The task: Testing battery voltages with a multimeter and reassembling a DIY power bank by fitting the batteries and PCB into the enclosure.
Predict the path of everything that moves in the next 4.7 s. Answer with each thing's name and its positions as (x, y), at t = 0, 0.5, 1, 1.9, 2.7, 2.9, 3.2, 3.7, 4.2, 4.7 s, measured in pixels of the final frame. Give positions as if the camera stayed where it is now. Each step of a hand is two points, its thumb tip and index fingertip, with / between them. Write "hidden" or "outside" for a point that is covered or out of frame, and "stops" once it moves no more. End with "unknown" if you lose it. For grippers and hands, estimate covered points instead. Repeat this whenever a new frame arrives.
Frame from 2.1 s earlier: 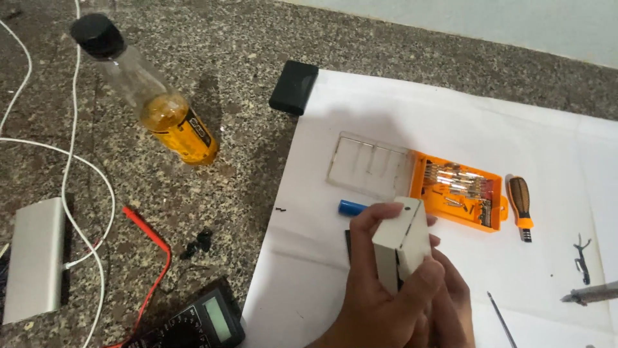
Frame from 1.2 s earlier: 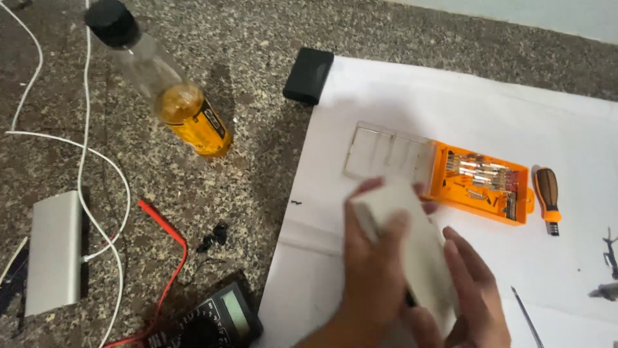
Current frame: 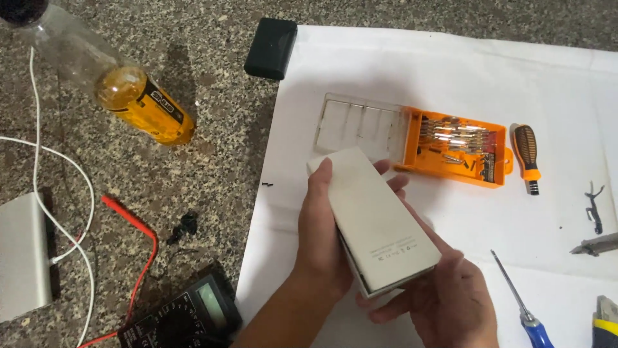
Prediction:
white power bank cover with attached blue cells: (377, 219) (375, 219) (378, 222) (378, 225) (383, 225) (427, 225) (501, 188) (487, 192) (414, 199) (389, 192)
white power bank case with circuit board: (351, 256) (346, 259) (343, 263) (344, 263) (359, 248) (373, 229) (380, 239) (389, 247) (387, 270) (385, 295)
blue cylindrical battery: hidden hidden hidden hidden hidden (394, 249) (395, 269) (402, 275) (387, 282) (368, 291)
blue cylindrical battery: hidden hidden hidden hidden hidden (358, 188) (381, 204) (384, 206) hidden hidden
left hand: (327, 161)/(387, 164) (327, 160)/(389, 170) (340, 164)/(396, 168) (347, 164)/(402, 178) (321, 166)/(366, 156) (322, 161)/(352, 143) (362, 165)/(383, 161) (398, 210)/(389, 185) (465, 235)/(411, 188) (438, 220)/(392, 176)
right hand: (456, 253)/(392, 202) (396, 283)/(402, 208) (389, 291)/(407, 215) (417, 279)/(403, 224) (378, 274)/(409, 206) (444, 262)/(445, 214) (554, 236)/(476, 189) (553, 221)/(488, 200) (484, 220)/(443, 208) (414, 240)/(405, 233)

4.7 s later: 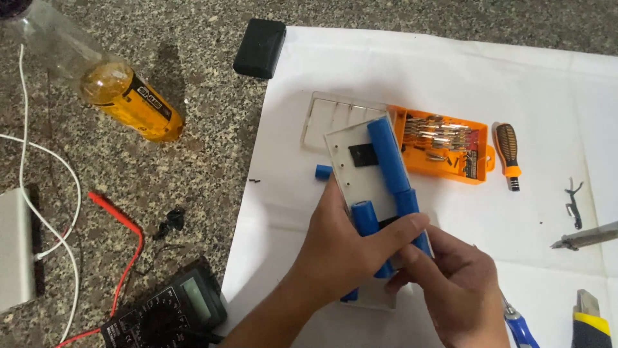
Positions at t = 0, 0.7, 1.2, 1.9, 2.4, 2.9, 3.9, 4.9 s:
white power bank cover with attached blue cells: (377, 193) (372, 191) (382, 202) (371, 211) (456, 194) (496, 185) (447, 184) (471, 185)
blue cylindrical battery: hidden hidden hidden hidden (368, 214) (364, 203) (355, 213) (353, 210)
left hand: (420, 219)/(378, 177) (400, 192)/(387, 188) (411, 209)/(387, 217) (401, 191)/(391, 192) (366, 163)/(380, 148) (366, 282)/(370, 231) (370, 204)/(363, 195) (366, 242)/(354, 230)
right hand: (402, 241)/(394, 234) (393, 237)/(373, 229) (410, 238)/(390, 232) (384, 240)/(375, 242) (459, 241)/(474, 262) (519, 215)/(478, 183) (468, 209)/(426, 185) (491, 206)/(452, 166)

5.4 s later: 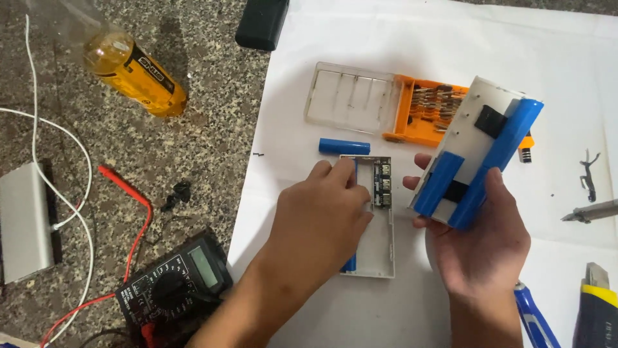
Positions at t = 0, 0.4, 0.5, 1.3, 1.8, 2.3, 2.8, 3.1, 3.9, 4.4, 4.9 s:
white power bank cover with attached blue cells: (475, 153) (473, 152) (471, 152) (464, 152) (466, 151) (467, 151) (465, 152) (428, 163) (425, 156) (426, 145) (414, 157)
blue cylindrical battery: (350, 259) (350, 259) (350, 259) (372, 245) (383, 242) (381, 236) (405, 187) (416, 168) (439, 191) (454, 188) (397, 224)
left hand: (364, 209)/(357, 207) (365, 244)/(355, 211) (362, 256)/(350, 218) (386, 266)/(372, 212) (386, 248)/(373, 221) (370, 253)/(371, 232) (406, 183)/(412, 143) (412, 178)/(419, 143) (460, 251)/(458, 212) (458, 266)/(448, 172) (389, 154)/(404, 145)
right hand: (493, 173)/(450, 141) (491, 171)/(454, 139) (491, 172)/(455, 139) (487, 172)/(448, 138) (487, 172)/(447, 138) (484, 171)/(448, 137) (492, 167)/(447, 145) (468, 169)/(427, 172) (448, 176)/(415, 159) (455, 177)/(434, 169) (434, 168)/(410, 157)

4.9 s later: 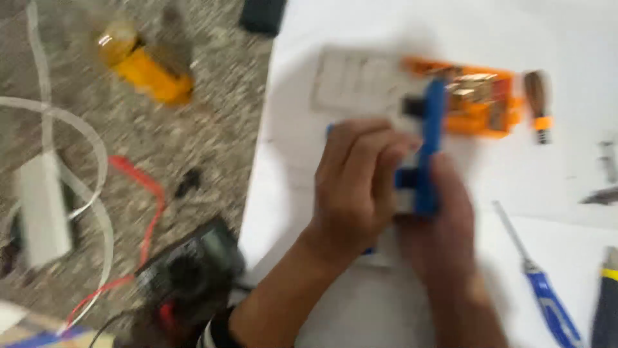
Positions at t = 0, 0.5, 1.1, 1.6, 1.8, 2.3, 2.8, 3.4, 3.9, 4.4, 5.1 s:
white power bank cover with attached blue cells: (420, 150) (445, 133) (440, 138) (413, 140) (412, 143) (409, 146) (414, 148) (414, 149) (412, 158) (405, 161) (418, 154)
blue cylindrical battery: (387, 227) (335, 257) (289, 237) (416, 190) (415, 183) (411, 186) (408, 190) (405, 199) (402, 207) (397, 212) (409, 208)
left hand: (392, 149)/(409, 138) (355, 130)/(377, 138) (305, 249)/(302, 217) (438, 188)/(441, 161) (433, 176)/(431, 145) (405, 218)/(439, 140) (411, 222)/(428, 144) (421, 225)/(435, 148) (432, 224)/(428, 155) (431, 234)/(423, 158) (428, 213)/(439, 151)
right hand: (441, 161)/(416, 150) (467, 147)/(411, 133) (486, 145)/(411, 125) (477, 154)/(409, 150) (477, 155)/(400, 130) (456, 153)/(409, 163) (410, 169)/(401, 143) (404, 173)/(391, 150) (405, 177)/(393, 147) (403, 178)/(388, 151) (395, 182)/(394, 159)

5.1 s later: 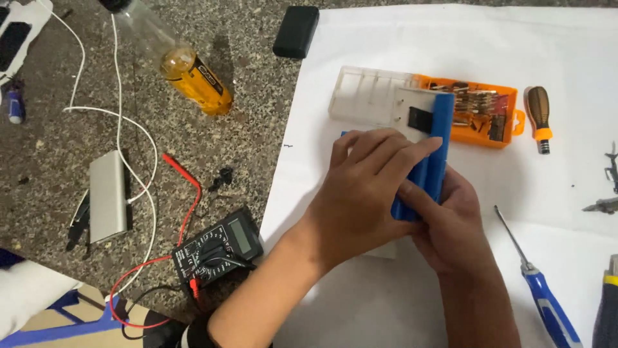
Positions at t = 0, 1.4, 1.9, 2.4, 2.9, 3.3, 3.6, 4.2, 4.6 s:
white power bank cover with attached blue cells: (421, 155) (457, 163) (483, 167) (462, 160) stops
blue cylindrical battery: (410, 198) (439, 196) (461, 192) (444, 183) (442, 184) stops
left hand: (428, 205)/(434, 149) (375, 203)/(347, 131) (372, 188)/(343, 165) (377, 185)/(371, 175) (384, 194)/(379, 179) (384, 194)/(385, 171) (384, 195)/(385, 170) (376, 192)/(385, 174) (380, 194)/(387, 173)
right hand: (402, 180)/(404, 162) (422, 188)/(427, 127) (437, 186)/(464, 144) (426, 176)/(448, 147) (427, 176)/(448, 145) (422, 177)/(442, 146) (422, 175)/(444, 142) stops

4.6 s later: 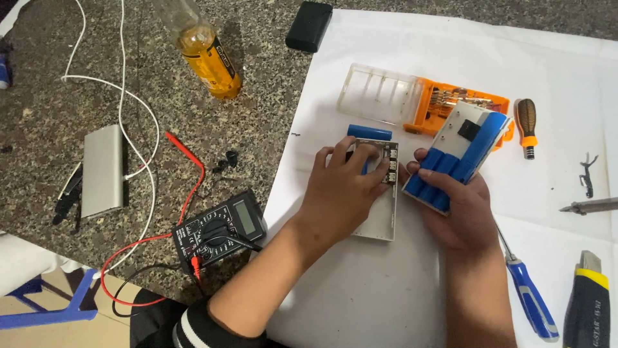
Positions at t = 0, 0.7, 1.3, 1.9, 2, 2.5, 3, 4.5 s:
white power bank cover with attached blue cells: (457, 158) (456, 156) (460, 156) (458, 156) (457, 156) (449, 159) (448, 159) (413, 169)
blue cylindrical battery: (438, 179) (437, 178) (441, 178) (441, 179) (440, 179) (434, 180) (434, 183) (414, 209)
blue cylindrical battery: (364, 166) (358, 161) (362, 160) (362, 165) (360, 165) (360, 165) (359, 172) (413, 145)
left hand: (382, 186)/(389, 167) (384, 180)/(389, 160) (383, 180)/(386, 156) (370, 160)/(359, 129) (367, 158)/(359, 129) (369, 162)/(364, 135) (370, 207)/(355, 153) (431, 183)/(417, 111)
right hand: (426, 171)/(448, 140) (422, 172)/(445, 140) (421, 175)/(442, 144) (418, 173)/(440, 140) (422, 170)/(437, 141) (416, 169)/(433, 136) (418, 176)/(425, 146) (399, 201)/(401, 141)

